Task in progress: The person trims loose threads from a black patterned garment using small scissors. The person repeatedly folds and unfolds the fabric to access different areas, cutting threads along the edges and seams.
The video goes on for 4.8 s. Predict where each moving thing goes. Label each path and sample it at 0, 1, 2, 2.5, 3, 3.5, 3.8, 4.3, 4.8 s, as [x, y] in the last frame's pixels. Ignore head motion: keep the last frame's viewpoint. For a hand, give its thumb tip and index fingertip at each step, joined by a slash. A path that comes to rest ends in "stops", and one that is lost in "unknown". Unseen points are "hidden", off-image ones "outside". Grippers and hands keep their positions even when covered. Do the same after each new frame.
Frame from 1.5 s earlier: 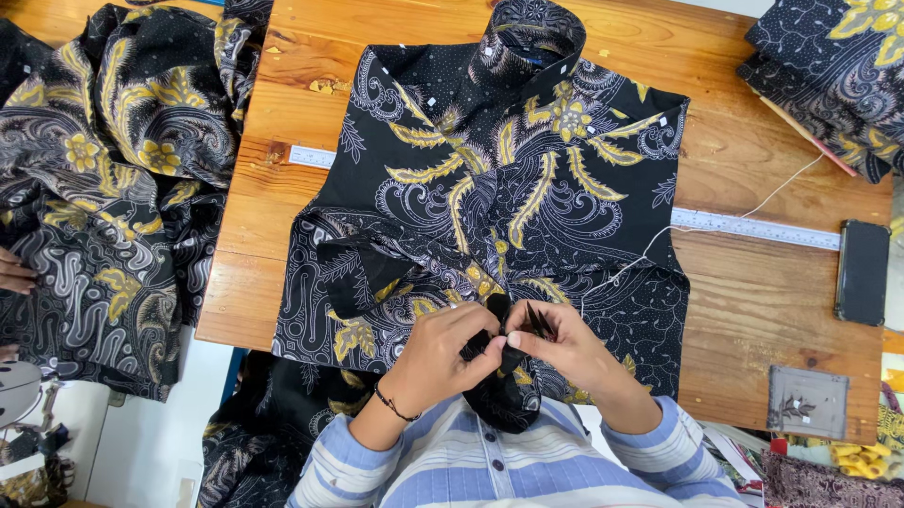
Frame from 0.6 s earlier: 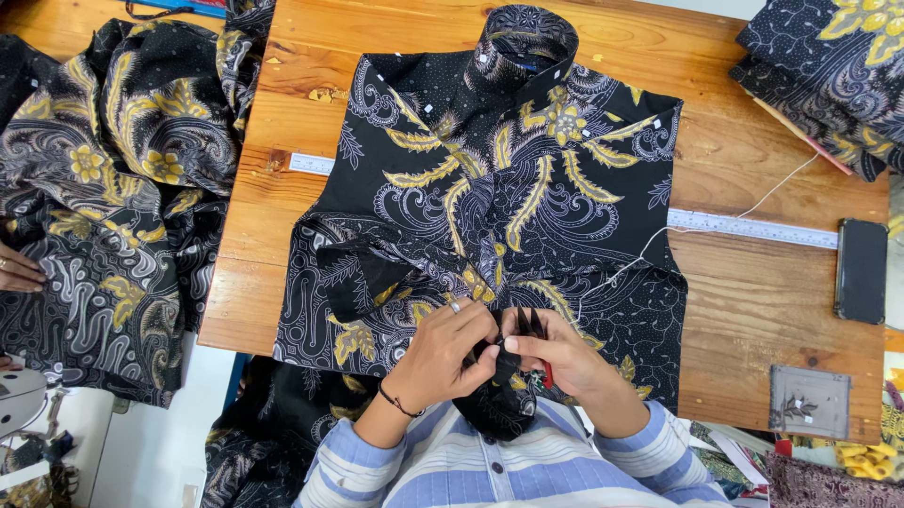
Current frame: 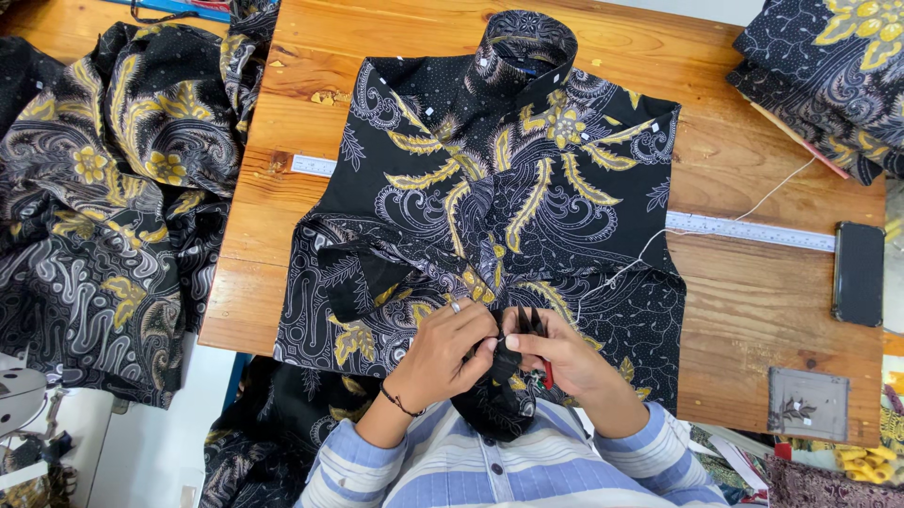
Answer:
small thread snips: [535, 339] [561, 340] [542, 358] [571, 337] [561, 347] [572, 351] [569, 340] [553, 336] [549, 331]
left hand: [490, 343]/[484, 340] [497, 333]/[495, 334] [501, 341]/[493, 341] [506, 347]/[506, 343] [506, 344]/[505, 342] [504, 339]/[505, 341] [501, 337]/[507, 336] [503, 338]/[505, 339] [502, 349]/[497, 341]
right hand: [510, 342]/[513, 341] [520, 330]/[521, 324] [514, 342]/[526, 336] [538, 346]/[545, 345] [522, 346]/[526, 335] [537, 351]/[544, 350] [531, 342]/[528, 337] [520, 342]/[517, 322] [515, 338]/[516, 336]

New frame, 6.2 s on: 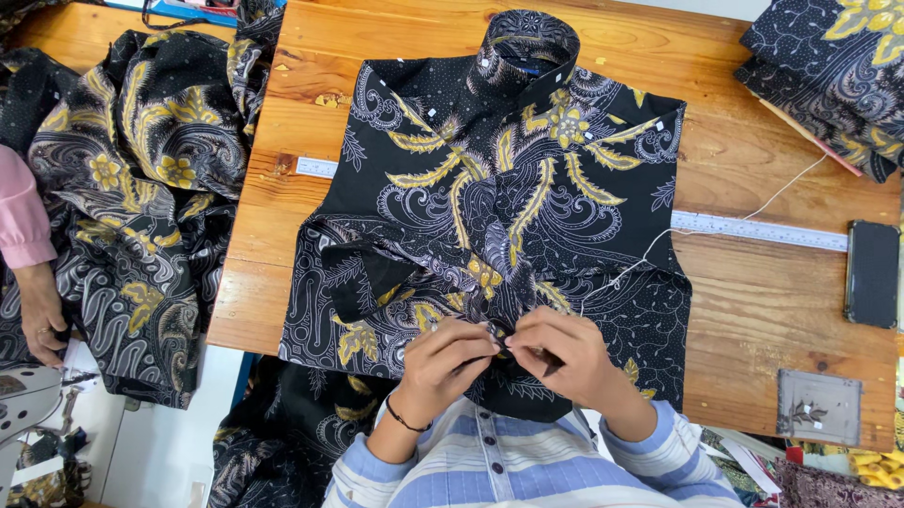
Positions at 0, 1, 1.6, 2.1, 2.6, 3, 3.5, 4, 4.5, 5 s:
black and gold patterned shirt: [494, 240] [493, 239] [485, 239] [475, 244] stops
small thread snips: [552, 363] [553, 370] [527, 338] [502, 381] [496, 350] [495, 357] [484, 364] [479, 362] [486, 361] [489, 364]
left hand: [494, 353]/[491, 346] [487, 366]/[480, 367] [485, 375]/[467, 373] [453, 357]/[468, 370] [451, 372]/[462, 370] [442, 357]/[461, 371] [442, 355]/[455, 367] [446, 354]/[456, 376] [444, 354]/[461, 374] [446, 356]/[463, 371]
right hand: [511, 346]/[513, 339] [528, 378]/[522, 348] [503, 323]/[512, 315] [471, 362]/[467, 359] [488, 367]/[479, 330] [485, 374]/[480, 340] [468, 379]/[466, 344] [467, 378]/[466, 344] [473, 376]/[472, 342] [471, 384]/[468, 350]

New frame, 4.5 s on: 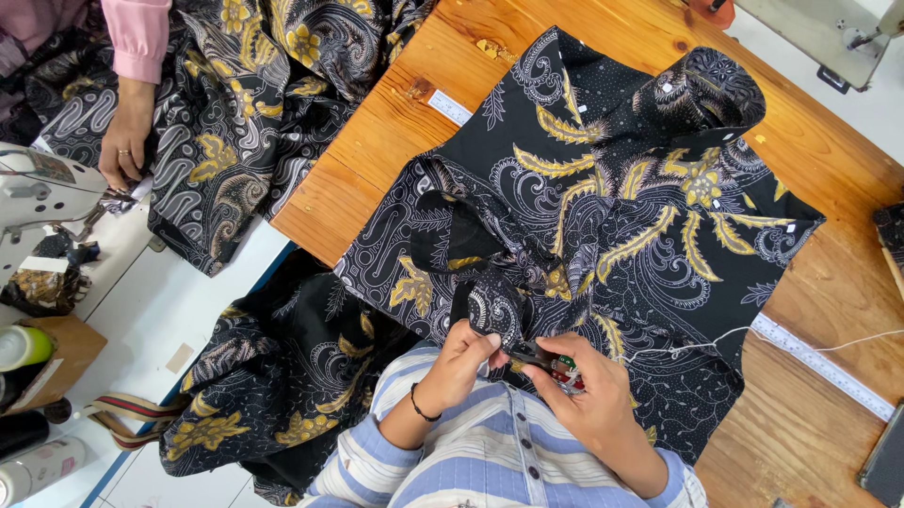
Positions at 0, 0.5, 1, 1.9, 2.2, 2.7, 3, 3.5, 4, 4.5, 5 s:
small thread snips: [549, 364] [551, 368] [561, 371] [579, 358] [587, 366] [559, 383] [593, 368] [569, 375] [561, 371] [566, 366] [564, 359]
left hand: [497, 336]/[501, 361] [498, 339]/[505, 360] [510, 345]/[516, 359] [527, 357]/[531, 378] [521, 358]/[529, 380] [523, 357]/[526, 371] [517, 354]/[530, 379] [514, 353]/[525, 379] [516, 353]/[529, 378] [516, 351]/[528, 372] [530, 362]/[523, 364]
right hand: [528, 370]/[545, 339] [524, 377]/[538, 345] [530, 357]/[535, 344] [552, 369]/[553, 364] [549, 367]/[551, 360] [535, 366]/[551, 361] [560, 370]/[563, 365] [546, 385]/[559, 356] [546, 378]/[557, 357] [548, 370]/[560, 353] [545, 350]/[543, 338]

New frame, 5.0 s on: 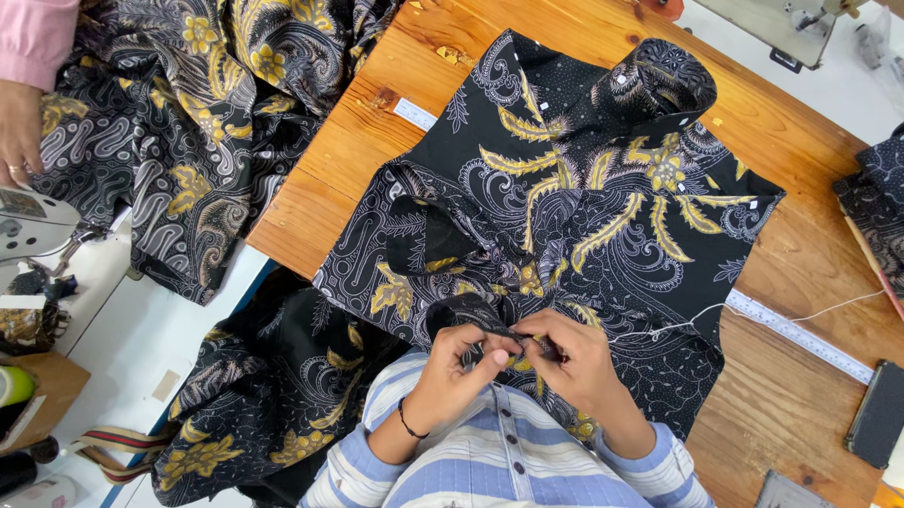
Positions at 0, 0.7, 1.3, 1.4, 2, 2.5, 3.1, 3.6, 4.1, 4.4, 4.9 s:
small thread snips: [545, 347] [562, 320] [544, 332] [544, 332] [549, 328] [545, 335] [560, 340] [578, 338] [551, 332] stops
left hand: [511, 353]/[505, 357] [500, 323]/[495, 324] [496, 324]/[499, 320] [496, 324]/[498, 319] [497, 324]/[502, 321] [498, 328]/[500, 323] [493, 323]/[497, 321] [494, 319]/[499, 323] [506, 320]/[503, 332] [506, 320]/[509, 330] [506, 323]/[501, 326]
right hand: [526, 341]/[523, 329] [549, 328]/[559, 296] [534, 346]/[539, 318] [534, 345]/[538, 319] [545, 336]/[548, 317] [540, 346]/[540, 328] [549, 348]/[547, 330] [542, 357]/[545, 323] [523, 339]/[520, 337] [526, 334]/[524, 336] [519, 344]/[521, 334]

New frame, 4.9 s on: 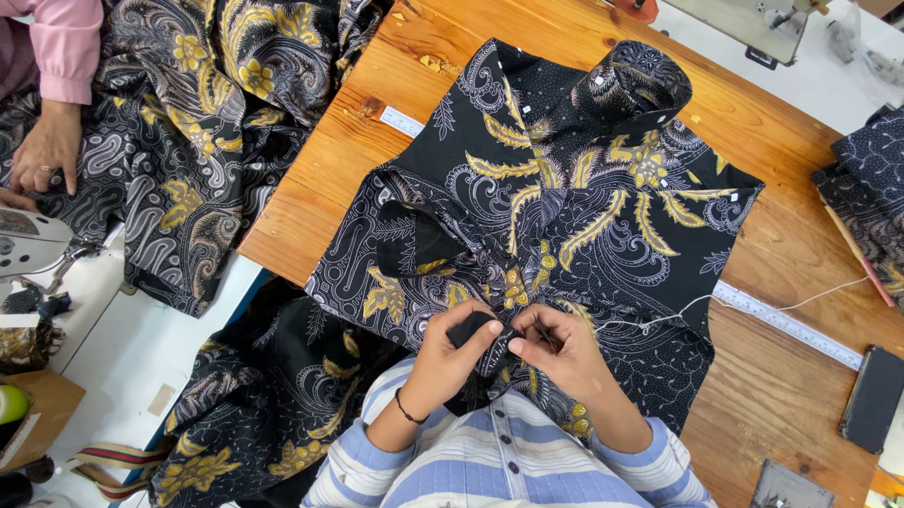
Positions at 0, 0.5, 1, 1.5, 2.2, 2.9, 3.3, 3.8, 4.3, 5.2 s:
left hand: [498, 327]/[494, 330] [501, 330]/[492, 335] [498, 328]/[492, 333] [503, 332]/[495, 336] [501, 327]/[503, 322] [499, 334]/[498, 329] [499, 328]/[498, 328] [496, 333]/[495, 330] [504, 332]/[497, 327] [500, 352]/[499, 339]

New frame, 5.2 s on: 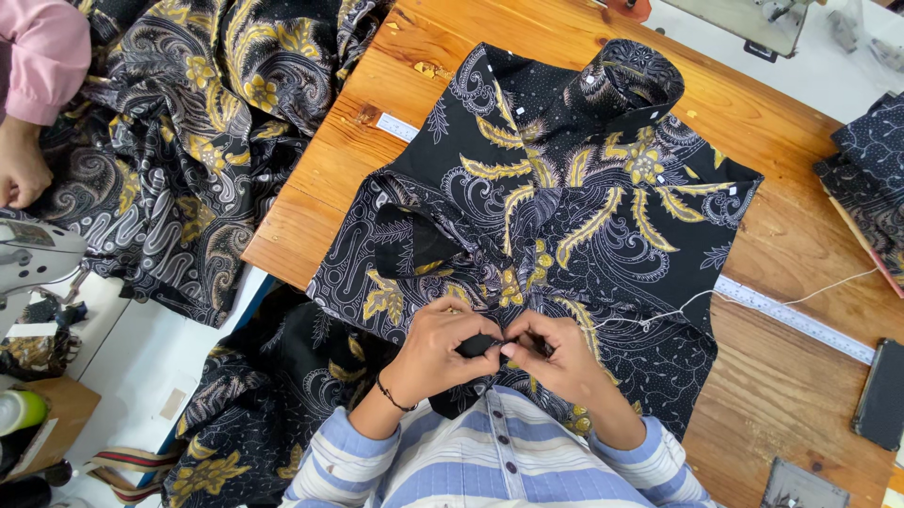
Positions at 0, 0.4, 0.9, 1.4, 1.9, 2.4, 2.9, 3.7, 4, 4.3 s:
small thread snips: [537, 346] [524, 359] [523, 384] [547, 358] [544, 351] [530, 366] [549, 347] [542, 357] [544, 361] [546, 363]
left hand: [497, 351]/[495, 339] [478, 351]/[471, 346] [473, 356]/[480, 355] [471, 367]/[470, 350] [489, 365]/[483, 347] [487, 362]/[484, 341] [484, 356]/[481, 332] stops
right hand: [506, 350]/[511, 346] [500, 341]/[503, 333] [502, 365]/[496, 358] [513, 352]/[520, 351] [509, 353]/[515, 357] [512, 346]/[515, 350] [508, 348]/[523, 333] [515, 357]/[529, 333] [517, 370]/[528, 344] [516, 359]/[514, 347]

